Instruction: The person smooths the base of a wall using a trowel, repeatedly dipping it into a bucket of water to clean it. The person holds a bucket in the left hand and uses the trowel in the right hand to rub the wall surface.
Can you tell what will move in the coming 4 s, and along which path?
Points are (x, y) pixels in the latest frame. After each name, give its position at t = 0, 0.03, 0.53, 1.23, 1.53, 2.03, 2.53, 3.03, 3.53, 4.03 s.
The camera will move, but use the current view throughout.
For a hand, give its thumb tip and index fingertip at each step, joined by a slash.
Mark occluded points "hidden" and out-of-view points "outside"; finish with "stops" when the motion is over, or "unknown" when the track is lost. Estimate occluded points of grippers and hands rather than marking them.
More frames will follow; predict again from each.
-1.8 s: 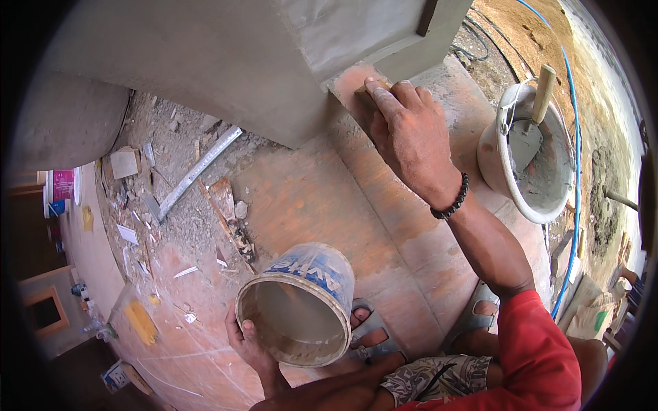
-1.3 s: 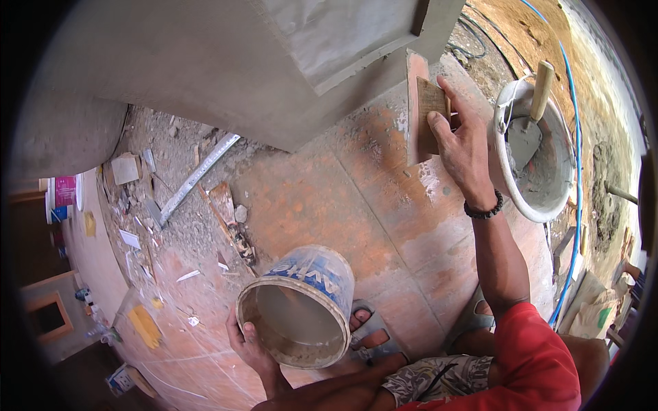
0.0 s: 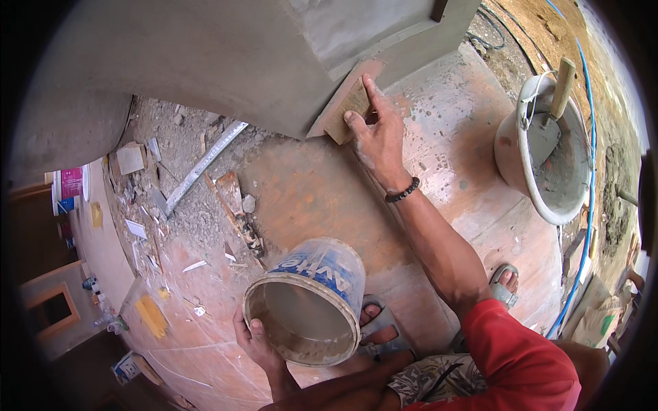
flat rectangular plastering trowel with wooden handle: (344, 105) (339, 112) (317, 148) (383, 87) (409, 72) (412, 110) (337, 160) (339, 134) (394, 124) (383, 77)
right hand: (350, 121)/(364, 83) (346, 126)/(360, 89) (326, 157)/(338, 124) (415, 98)/(398, 65) (436, 80)/(421, 48) (427, 113)/(430, 84) (348, 165)/(350, 136) (352, 141)/(357, 113) (411, 120)/(395, 111) (398, 86)/(378, 80)

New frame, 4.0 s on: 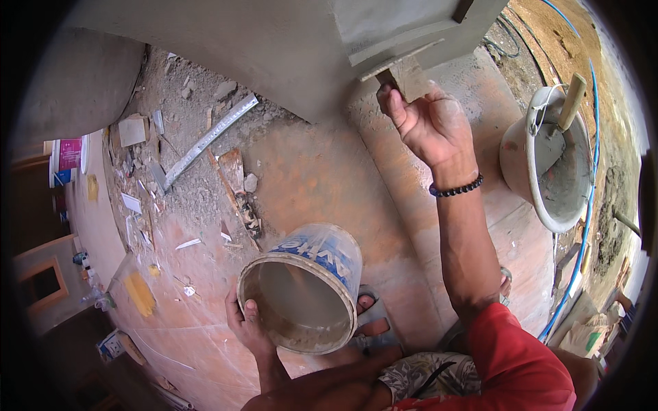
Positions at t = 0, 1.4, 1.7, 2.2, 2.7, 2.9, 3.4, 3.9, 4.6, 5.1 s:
flat rectangular plastering trowel with wooden handle: (403, 68) (420, 160) (532, 175) (513, 296) (598, 210) (561, 174) (539, 166) (534, 181) (535, 186) (575, 191)
left hand: (248, 302)/(240, 282) (322, 236)/(317, 218) (428, 236)/(416, 217) (390, 241)/(378, 224) (492, 202)/(472, 160) (519, 176)/(482, 143) (524, 172)/(502, 156) (522, 176)/(504, 160) (522, 178)/(509, 161) (492, 172)/(444, 131)
right hand: (417, 78)/(398, 70) (439, 144)/(422, 129) (550, 145)/(530, 140) (514, 298)/(512, 274) (608, 197)/(598, 191) (565, 159)/(560, 163) (549, 159)/(548, 157) (541, 167)/(538, 168) (537, 172)/(535, 178) (591, 187)/(572, 172)

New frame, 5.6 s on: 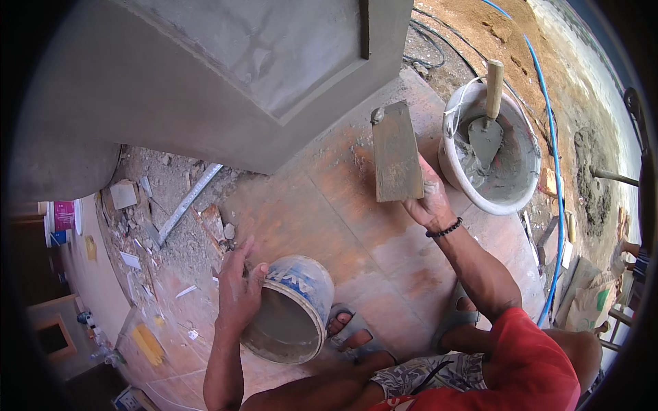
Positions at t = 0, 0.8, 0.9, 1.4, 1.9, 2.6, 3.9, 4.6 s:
flat rectangular plastering trowel with wooden handle: (397, 152) (322, 149) (361, 131) (310, 159) (371, 98) (373, 97) (322, 147) (344, 103)
left hand: (266, 264)/(249, 239) (266, 280)/(249, 255) (267, 281)/(250, 256) stops
right hand: (410, 163)/(399, 145) (328, 153)/(345, 132) (363, 141)/(378, 123) (319, 168)/(333, 149) (375, 98)/(390, 87) (379, 100)/(391, 90) (330, 155)/(343, 137) (346, 111)/(365, 98)

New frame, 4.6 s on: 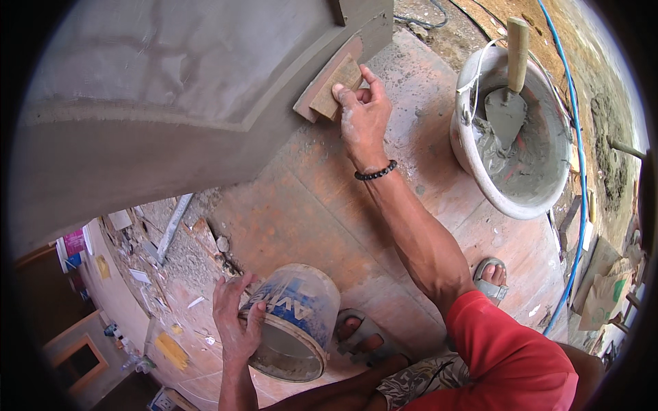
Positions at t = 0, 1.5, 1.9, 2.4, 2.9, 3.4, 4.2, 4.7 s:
flat rectangular plastering trowel with wooden handle: (331, 81) (362, 52) (369, 94) (289, 133) (384, 53) (371, 88) (358, 56) (359, 47)
right hand: (335, 91)/(358, 71) (371, 58)/(391, 40) (377, 101)/(391, 80) (300, 144)/(318, 114) (390, 52)/(403, 34) (381, 95)/(394, 77) (371, 59)/(379, 36) (374, 55)/(385, 35)

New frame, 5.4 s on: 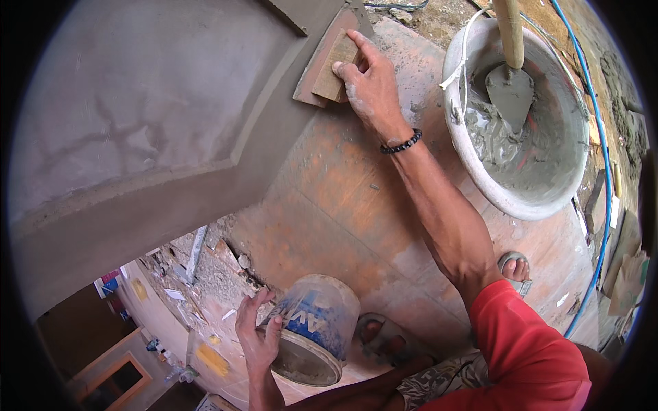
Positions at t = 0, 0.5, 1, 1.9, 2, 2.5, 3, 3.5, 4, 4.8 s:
flat rectangular plastering trowel with wooden handle: (328, 60) (338, 65) (367, 79) (338, 154) (336, 153) (279, 115) (332, 117) (295, 203) (271, 231) (325, 123)
left hand: (280, 315)/(263, 290) (282, 315)/(263, 291) (284, 316)/(264, 292) (289, 314)/(267, 292) (289, 314)/(267, 291) (290, 311)/(267, 288) (290, 311)/(267, 286) (235, 336)/(227, 311) (236, 336)/(229, 315) (249, 348)/(243, 326)
right hand: (339, 70)/(346, 43) (351, 72)/(356, 44) (375, 83)/(381, 57) (357, 143)/(335, 144) (355, 142)/(333, 142) (304, 114)/(288, 118) (336, 122)/(336, 92) (299, 204)/(304, 167) (283, 232)/(281, 198) (322, 136)/(328, 103)

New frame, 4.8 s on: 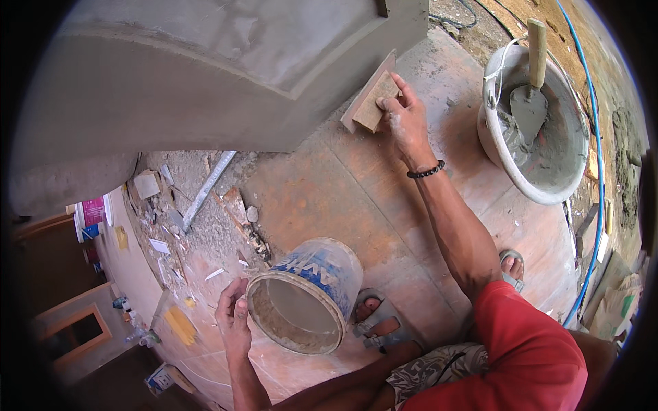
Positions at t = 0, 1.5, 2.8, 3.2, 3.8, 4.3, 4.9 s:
flat rectangular plastering trowel with wooden handle: (372, 97) (361, 113) (403, 79) (343, 136) (334, 128) (329, 115) (372, 165)
left hand: (244, 299)/(238, 279) (264, 318)/(240, 292) unknown
right hand: (369, 106)/(377, 82) (372, 119)/(377, 94) (409, 88)/(412, 67) (357, 138)/(357, 111) (351, 130)/(352, 102) (344, 124)/(350, 99) (392, 145)/(360, 127)

